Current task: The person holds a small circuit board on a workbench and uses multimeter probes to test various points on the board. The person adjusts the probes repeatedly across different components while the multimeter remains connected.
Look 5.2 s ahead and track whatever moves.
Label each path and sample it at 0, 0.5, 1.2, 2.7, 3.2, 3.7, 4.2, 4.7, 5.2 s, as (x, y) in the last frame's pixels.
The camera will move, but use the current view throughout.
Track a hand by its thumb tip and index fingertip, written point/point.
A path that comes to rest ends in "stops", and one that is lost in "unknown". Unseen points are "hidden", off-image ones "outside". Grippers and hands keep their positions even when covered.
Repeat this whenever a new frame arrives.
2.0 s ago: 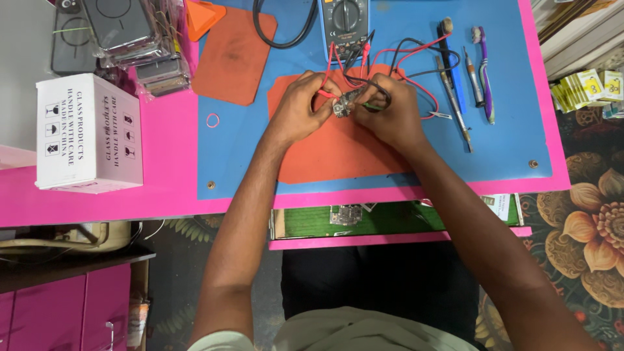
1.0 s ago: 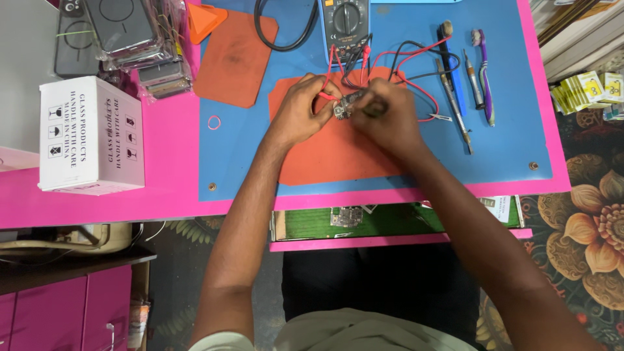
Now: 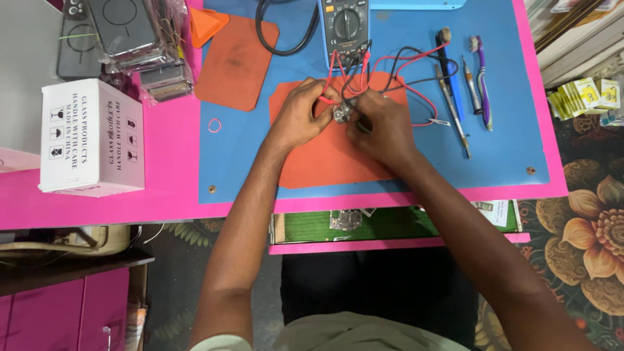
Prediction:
green multimeter probe with black lead: (361, 124) (377, 110) (374, 114) (379, 111) (370, 118) (363, 125) (382, 106) (377, 112) (379, 112)
right hand: (354, 120)/(357, 113) (357, 108)/(372, 106) (354, 114)/(371, 112) (361, 112)/(373, 106) (357, 117)/(367, 112) (352, 123)/(359, 118) (364, 101)/(376, 99) (363, 112)/(373, 107) (364, 111)/(373, 106)

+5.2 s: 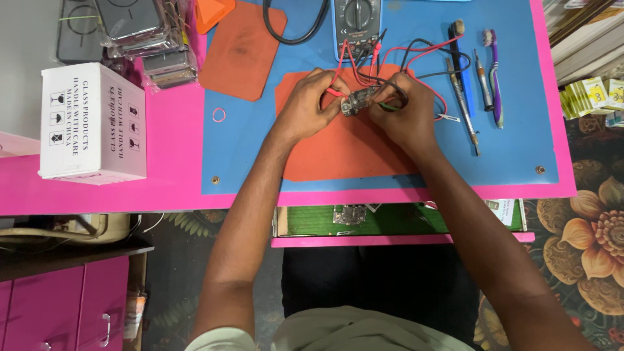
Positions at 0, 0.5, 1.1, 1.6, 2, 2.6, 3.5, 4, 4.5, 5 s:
green multimeter probe with black lead: (388, 106) (378, 113) (392, 101) (392, 104) (386, 107) (377, 115) (393, 103) (383, 111) (381, 114) (395, 100)

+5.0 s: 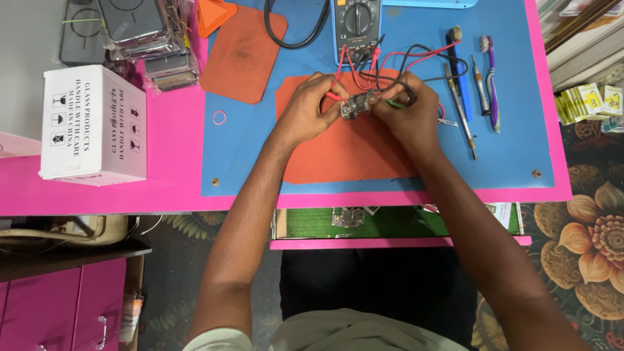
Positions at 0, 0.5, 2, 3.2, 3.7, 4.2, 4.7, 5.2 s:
green multimeter probe with black lead: (395, 103) (391, 107) (381, 113) (386, 110) (383, 112) (380, 115) (381, 115) (390, 108)
right hand: (374, 99)/(387, 98) (372, 102)/(382, 100) (370, 113)/(381, 107) (370, 107)/(381, 103) (370, 110)/(379, 105) (368, 112)/(377, 108) (369, 111)/(378, 107) (371, 104)/(380, 102)

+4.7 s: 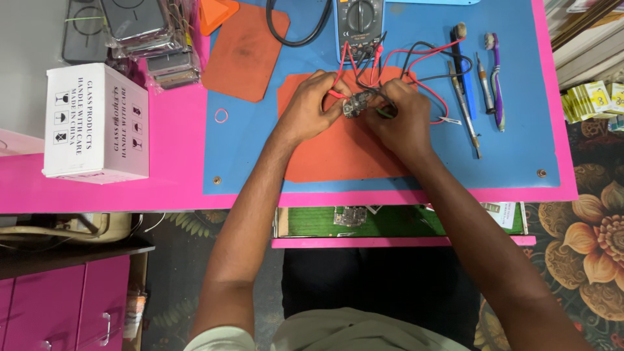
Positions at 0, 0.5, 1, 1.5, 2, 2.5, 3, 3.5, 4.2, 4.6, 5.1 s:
green multimeter probe with black lead: (383, 113) (392, 106) (389, 108) (378, 116) (376, 117) (396, 103) (394, 103) (392, 105) (389, 107) stops

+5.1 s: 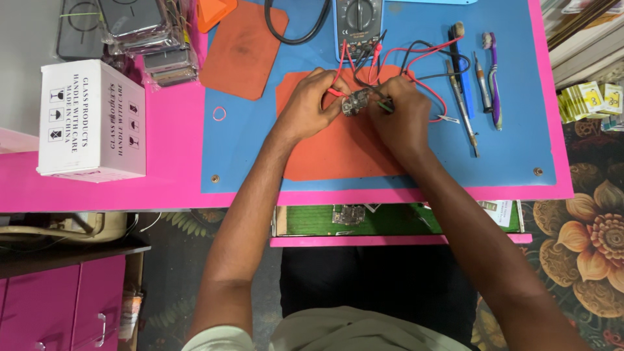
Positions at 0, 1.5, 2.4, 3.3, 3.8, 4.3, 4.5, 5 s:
green multimeter probe with black lead: (384, 106) (400, 80) (393, 83) (390, 82) (382, 83) (386, 75) stops
right hand: (372, 96)/(381, 97) (379, 81)/(394, 77) (372, 79)/(386, 80) (372, 79)/(385, 80) (367, 82)/(382, 77) stops

